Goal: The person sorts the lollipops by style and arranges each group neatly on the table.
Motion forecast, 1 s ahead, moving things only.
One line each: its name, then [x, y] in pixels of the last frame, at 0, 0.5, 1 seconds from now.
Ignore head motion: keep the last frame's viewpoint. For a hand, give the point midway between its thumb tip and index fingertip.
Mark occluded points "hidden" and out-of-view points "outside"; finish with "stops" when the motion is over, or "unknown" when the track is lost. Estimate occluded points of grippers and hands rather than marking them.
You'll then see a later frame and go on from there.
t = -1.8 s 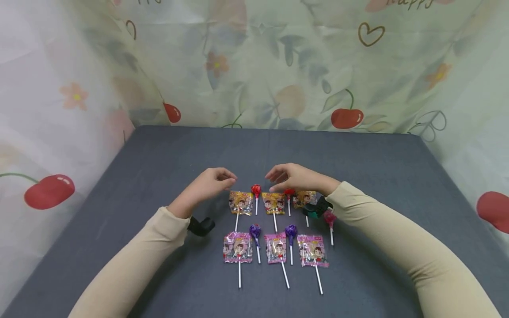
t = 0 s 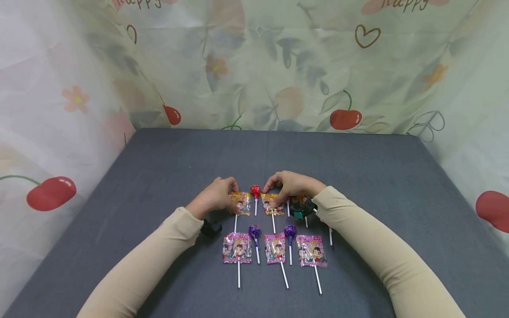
flat lollipop in orange wrapper: [240, 204] [239, 199] [236, 158]
left hand: [239, 201] [238, 193] [237, 155]

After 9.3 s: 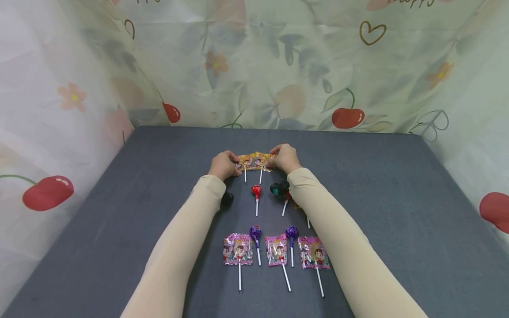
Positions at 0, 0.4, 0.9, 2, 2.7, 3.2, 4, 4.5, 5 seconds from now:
flat lollipop in orange wrapper: [297, 204] [297, 204] [297, 204] [297, 204] [307, 201] [306, 200] [307, 200] [310, 197] [310, 187]
right hand: [267, 159] [267, 160] [267, 159] [292, 159] [303, 191] [303, 196] [305, 198] [308, 192] [307, 180]

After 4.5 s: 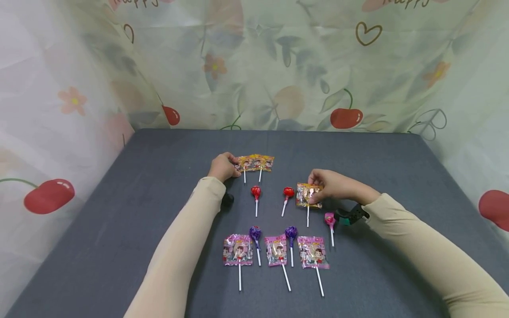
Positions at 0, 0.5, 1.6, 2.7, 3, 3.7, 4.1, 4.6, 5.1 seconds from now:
flat lollipop in orange wrapper: [309, 196] [309, 186] [288, 143] [283, 163] stops
right hand: [307, 192] [306, 180] [291, 137] [285, 158] [285, 159] [287, 159] [287, 160] [287, 160] [288, 149]

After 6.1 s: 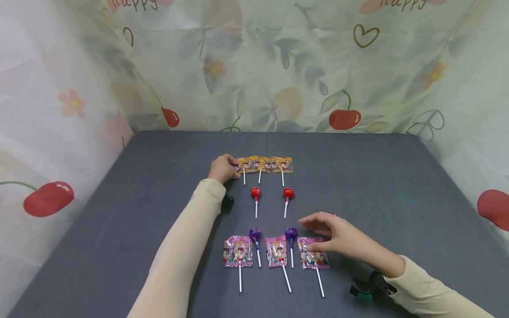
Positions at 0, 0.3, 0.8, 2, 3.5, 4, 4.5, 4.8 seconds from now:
flat lollipop in pink wrapper: [313, 254] [313, 253] [313, 252] [315, 244] [304, 156] [302, 162] stops
right hand: [301, 231] [302, 245] [305, 245] [305, 236] [301, 149] [302, 155] stops

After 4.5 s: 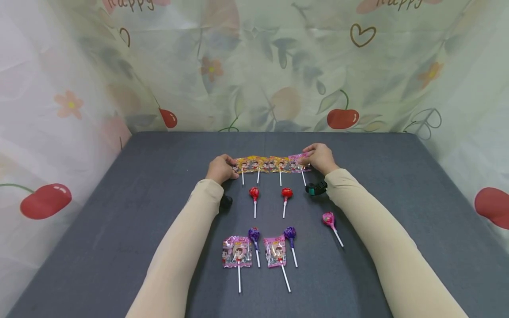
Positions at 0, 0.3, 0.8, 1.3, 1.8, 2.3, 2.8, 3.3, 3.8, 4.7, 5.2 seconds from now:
flat lollipop in pink wrapper: [275, 253] [275, 253] [275, 253] [275, 253] [275, 253] [275, 253] [275, 253] [275, 252] [276, 246] [274, 230] [303, 173]
right hand: [300, 157] [300, 158] [301, 158] [300, 148] [287, 156] [274, 208] [270, 239] [272, 248] [273, 241] [268, 224] [296, 167]

